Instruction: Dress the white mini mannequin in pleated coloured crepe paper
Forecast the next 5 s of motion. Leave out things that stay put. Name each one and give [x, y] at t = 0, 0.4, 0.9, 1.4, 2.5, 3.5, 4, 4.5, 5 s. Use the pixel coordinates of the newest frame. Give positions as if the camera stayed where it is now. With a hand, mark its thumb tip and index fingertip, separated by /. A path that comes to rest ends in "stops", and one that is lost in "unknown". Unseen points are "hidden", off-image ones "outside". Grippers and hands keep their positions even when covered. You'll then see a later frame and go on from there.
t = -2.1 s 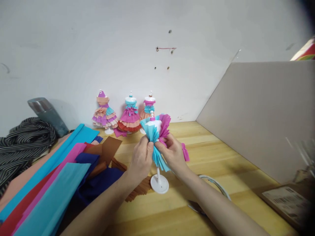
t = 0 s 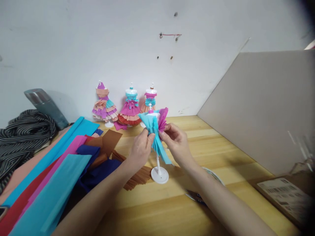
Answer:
right hand: [158, 132]/[162, 134] [160, 129]/[165, 135] [160, 129]/[165, 133] [158, 133]/[160, 132] [158, 134]/[155, 129] [156, 135]/[161, 136] [157, 134]/[161, 136] [157, 134]/[164, 137] [159, 134]/[160, 137]

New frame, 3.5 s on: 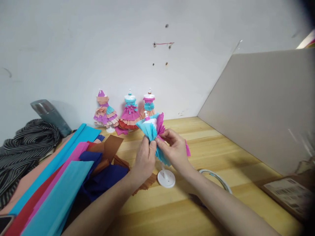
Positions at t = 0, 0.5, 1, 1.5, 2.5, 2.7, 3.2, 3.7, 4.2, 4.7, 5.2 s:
white mini mannequin with pink and blue paper fans: [155, 142] [155, 142] [156, 142] [154, 141] [152, 136] [143, 130] [114, 103] [136, 132] [149, 140] [149, 140] [153, 140]
light blue pleated crepe paper: [153, 139] [153, 140] [154, 141] [151, 139] [151, 138] [139, 129] [109, 104] [132, 129] [148, 142] [149, 142] [152, 142]
brown pleated crepe paper: [147, 183] [147, 183] [147, 183] [147, 183] [147, 183] [147, 183] [132, 183] [135, 210] stops
left hand: [153, 140]/[156, 140] [152, 140]/[156, 144] [155, 143]/[158, 144] [151, 139]/[155, 146] [150, 140]/[153, 144] [139, 131]/[141, 140] [115, 113]/[122, 116] [135, 132]/[137, 139] [148, 145]/[151, 145] [149, 145]/[152, 143] [153, 147]/[158, 144]
right hand: [155, 139]/[160, 140] [155, 139]/[160, 140] [156, 138]/[163, 140] [157, 138]/[159, 140] [159, 140]/[160, 136] [164, 136]/[162, 134] [143, 176]/[142, 176] [147, 186]/[150, 195] [156, 147]/[156, 148] [153, 145]/[157, 141] [152, 144]/[155, 139]

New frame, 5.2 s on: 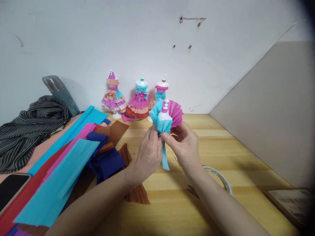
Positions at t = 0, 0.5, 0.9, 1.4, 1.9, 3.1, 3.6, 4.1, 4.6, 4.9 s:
left hand: [162, 135]/[167, 133] [157, 133]/[162, 134] [154, 132]/[158, 134] [155, 132]/[158, 134] [154, 132]/[158, 133] [156, 132]/[162, 132] [162, 136]/[162, 133] [161, 135]/[162, 130] [157, 133]/[159, 134] [158, 133]/[159, 135]
right hand: [161, 133]/[166, 128] [165, 133]/[169, 129] [163, 135]/[168, 136] [161, 135]/[161, 139] [163, 134]/[164, 139] [166, 132]/[167, 138] [166, 132]/[167, 138] [166, 132]/[167, 140] [166, 137]/[166, 141] [165, 137]/[165, 140]

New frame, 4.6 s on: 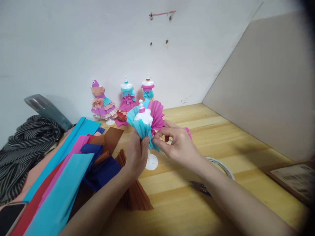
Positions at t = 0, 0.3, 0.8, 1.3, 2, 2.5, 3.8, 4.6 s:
left hand: [146, 136]/[148, 137] [146, 136]/[149, 137] [145, 136]/[148, 138] [146, 137]/[149, 137] [147, 138]/[151, 134] [149, 138]/[151, 131] [147, 135]/[148, 139] [149, 136]/[150, 138]
right hand: [155, 138]/[155, 143] [154, 138]/[154, 143] [155, 137]/[155, 142] [156, 135]/[157, 140] [155, 135]/[156, 142] [156, 137]/[156, 143] [155, 131]/[157, 132] [156, 132]/[159, 135]

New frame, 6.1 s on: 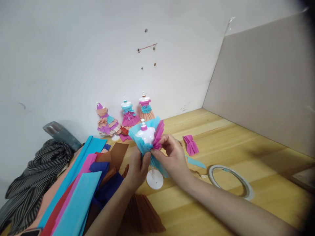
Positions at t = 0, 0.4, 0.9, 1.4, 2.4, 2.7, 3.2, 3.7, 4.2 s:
left hand: [148, 152]/[150, 152] [148, 153]/[151, 149] [148, 150]/[150, 141] [147, 150]/[151, 139] [149, 150]/[151, 139] [150, 150]/[151, 141] [150, 151]/[150, 140] [147, 148]/[151, 148] [150, 151]/[151, 142]
right hand: [152, 148]/[158, 147] [151, 147]/[151, 140] [147, 148]/[150, 137] [147, 151]/[151, 143] [148, 152]/[152, 144] [149, 151]/[151, 143] [149, 150]/[154, 146] [147, 152]/[152, 144] [148, 152]/[152, 145]

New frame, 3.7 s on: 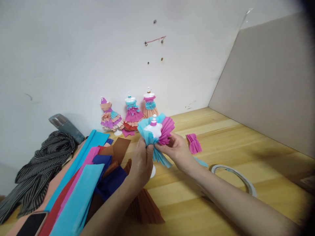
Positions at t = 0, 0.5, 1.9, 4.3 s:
light blue pleated crepe paper: [151, 142] [152, 142] [151, 141] [138, 136]
left hand: [151, 143]/[155, 143] [154, 146]/[155, 137] [157, 148]/[157, 144] unknown
right hand: [151, 147]/[156, 140] [151, 147]/[156, 140] [153, 148]/[158, 144] [154, 151]/[158, 160]

